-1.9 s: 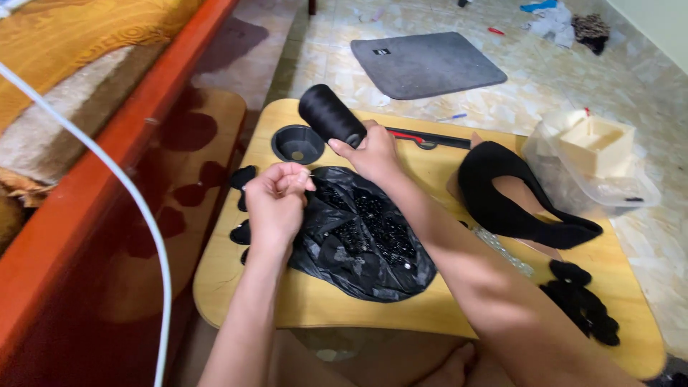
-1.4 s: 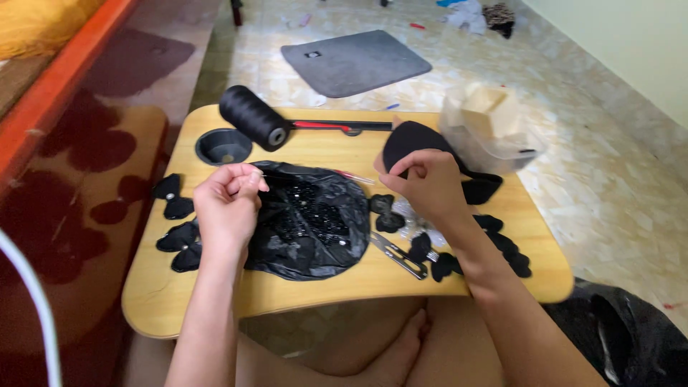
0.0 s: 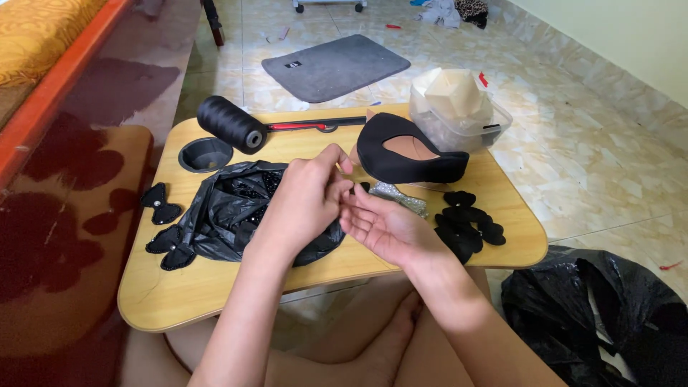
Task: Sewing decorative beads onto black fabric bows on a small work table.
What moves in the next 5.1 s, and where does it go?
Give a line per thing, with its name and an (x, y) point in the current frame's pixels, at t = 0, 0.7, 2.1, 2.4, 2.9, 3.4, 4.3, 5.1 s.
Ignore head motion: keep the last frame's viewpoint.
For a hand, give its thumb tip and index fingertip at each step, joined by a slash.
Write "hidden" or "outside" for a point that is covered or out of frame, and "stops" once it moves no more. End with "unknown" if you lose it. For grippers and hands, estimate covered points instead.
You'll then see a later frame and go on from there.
length of black thread: (350, 187) (387, 180) (419, 176) (385, 160) (344, 164) (350, 170) (423, 175) (498, 191)
left hand: (343, 188)/(348, 175) (351, 201)/(351, 197) (389, 195)/(395, 194) (308, 185)/(310, 192) (203, 165)/(211, 173) (173, 179)/(185, 185) (306, 167)/(299, 171) (484, 207)/(478, 239)
right hand: (357, 186)/(345, 194) (440, 174)/(434, 154) (472, 142)/(448, 153) (484, 124)/(460, 129) (512, 145)/(491, 152) (533, 154)/(512, 158) (590, 177)/(567, 177) (539, 153)/(515, 161)

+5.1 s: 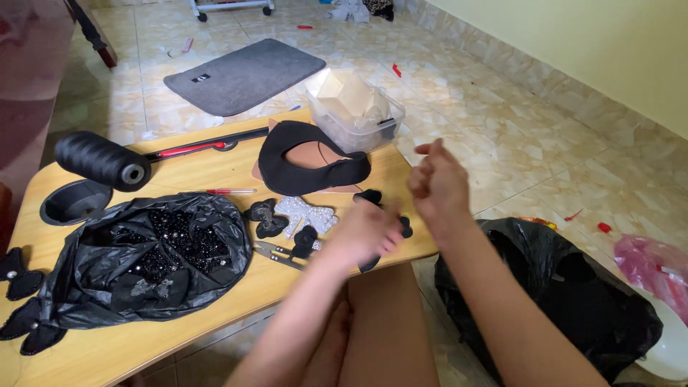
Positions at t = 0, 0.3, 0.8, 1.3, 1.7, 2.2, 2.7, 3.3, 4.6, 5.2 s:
metal thread snips: (282, 256) (282, 256) (282, 256) (282, 256) (282, 256) (282, 256) (282, 256) (282, 256) (269, 226) (166, 199)
length of black thread: (409, 183) (392, 176) (353, 165) (260, 171) (269, 169) (266, 177) (208, 216) (225, 196) (151, 209) (147, 213)
left hand: (397, 202)/(395, 235) (373, 190)/(397, 202) (310, 175)/(324, 174) (144, 183)/(161, 176) (152, 185)/(159, 184) (168, 188)/(177, 188) (170, 188)/(179, 189) (146, 184)/(153, 181) (130, 201)/(128, 204) (138, 207)/(140, 211)
right hand: (442, 139)/(421, 150) (416, 137)/(393, 154) (396, 142)/(376, 157) (358, 142)/(335, 158) (364, 150)/(355, 155) (347, 166)/(343, 166) (220, 238)/(219, 258) (277, 206)/(280, 224) (272, 201)/(272, 208) (140, 210)/(155, 224)

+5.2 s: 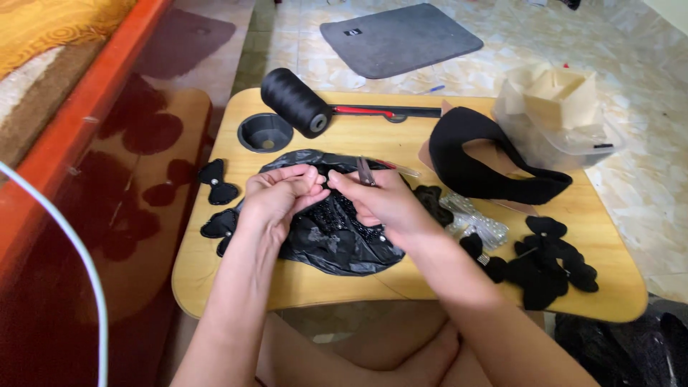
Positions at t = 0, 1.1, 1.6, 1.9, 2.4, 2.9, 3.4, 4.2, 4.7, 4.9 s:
metal thread snips: (367, 176) (370, 147) (365, 147) (382, 149) (391, 147) (394, 181) (364, 193) (379, 186) (422, 184) (425, 190)
length of black thread: (325, 178) (338, 170) (338, 171) (346, 162) (355, 164) (351, 170) (338, 180) (338, 181) (352, 195) (364, 198)
left hand: (313, 169)/(308, 171) (340, 171)/(339, 175) (339, 175)/(340, 178) (346, 157)/(353, 177) (356, 165)/(356, 170) (343, 167)/(342, 166) (329, 182)/(332, 178) (325, 182)/(329, 178) (341, 193)/(345, 191) (352, 197)/(354, 194)
right hand: (334, 178)/(336, 192) (334, 155)/(341, 165) (332, 160)/(338, 170) (344, 157)/(350, 168) (351, 147)/(357, 167) (383, 138)/(364, 175) (345, 171)/(348, 196) (352, 154)/(349, 179) (404, 183)/(414, 183) (413, 180)/(416, 179)

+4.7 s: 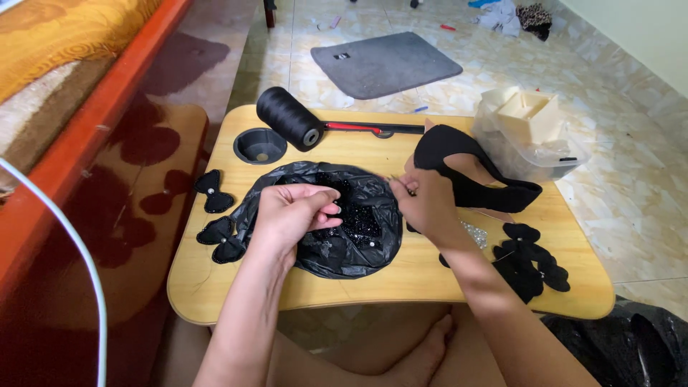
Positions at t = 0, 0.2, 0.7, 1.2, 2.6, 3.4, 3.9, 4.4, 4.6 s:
metal thread snips: (406, 188) (410, 193) (422, 211) stops
length of black thread: (341, 196) (352, 198) (379, 188) (354, 172) (358, 242) (366, 252) (371, 241) (372, 247) (393, 244)
left hand: (331, 194)/(334, 193) (341, 198)/(343, 196) (327, 172)/(324, 158) (215, 171)/(220, 172) (338, 237)/(345, 230) (363, 263)/(372, 262) (358, 252)/(366, 251) (351, 245)/(358, 243) (376, 259)/(380, 254)
right hand: (390, 187)/(399, 187) (398, 183)/(401, 182) (415, 205)/(414, 228) (485, 177)/(485, 196) (370, 247)/(364, 245) (365, 257)/(366, 240) (370, 239)/(372, 233) (382, 256)/(379, 261) (401, 239)/(398, 244)

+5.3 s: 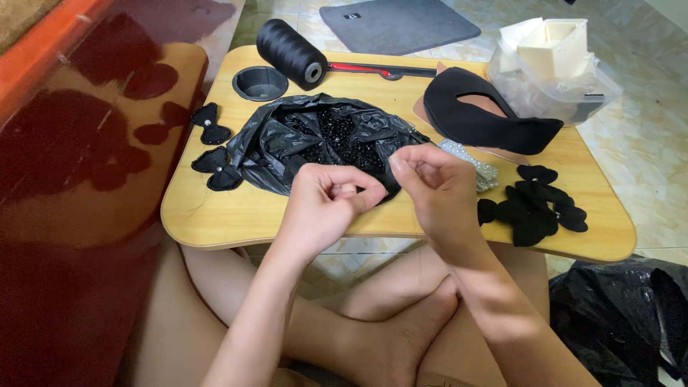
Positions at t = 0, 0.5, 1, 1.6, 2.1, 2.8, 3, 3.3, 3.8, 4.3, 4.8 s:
length of black thread: (388, 176) (381, 177) (374, 186) (395, 185) (382, 173) (394, 174) (403, 169) (395, 180) (401, 190) (378, 174) (368, 198)
sewing needle: hidden hidden hidden (395, 169) (388, 169) (468, 127) (489, 115) (481, 114) (479, 111) (377, 154) (364, 163)
left hand: (376, 198)/(381, 193) (363, 173)/(367, 168) (357, 182)/(365, 176) (378, 199)/(386, 197) (354, 189)/(371, 182) (358, 195)/(365, 183) (344, 194)/(346, 188) (340, 196)/(345, 197) (355, 225)/(362, 212) (369, 166)/(363, 152) (362, 169)/(354, 156)
right hand: (394, 165)/(393, 162) (390, 171)/(390, 176) (384, 196)/(381, 196) (405, 179)/(403, 177) (387, 164)/(387, 157) (431, 159)/(454, 155) (486, 124)/(480, 125) (486, 120)/(480, 121) (476, 124)/(480, 126) (375, 152)/(372, 154) (359, 168)/(355, 169)

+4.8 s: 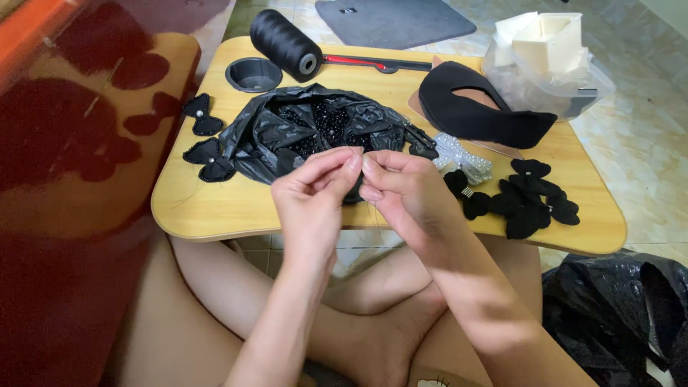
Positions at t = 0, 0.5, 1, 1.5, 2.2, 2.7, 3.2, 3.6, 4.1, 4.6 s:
length of black thread: (365, 191) (366, 194) (360, 182) (388, 161) (419, 156) (416, 162) (409, 159) (365, 177) (313, 202) (317, 199)
sewing needle: (362, 156) (353, 165) (356, 158) (404, 124) hidden hidden hidden hidden hidden hidden
left hand: (359, 162)/(352, 149) (348, 159)/(350, 156) (354, 161)/(357, 149) (377, 201)/(378, 193) (249, 199)/(256, 196) (231, 188)/(234, 184) (226, 178)/(217, 183) (278, 189)/(278, 189) (305, 206)/(305, 211) (303, 200)/(308, 198)
right hand: (357, 161)/(353, 162) (359, 171)/(351, 161) (351, 167)/(358, 152) (404, 112)/(406, 106) (608, 105)/(603, 108) (590, 133)/(602, 125) (595, 129)/(604, 129) (455, 162)/(461, 173) (317, 211)/(318, 203) (322, 194)/(320, 190)

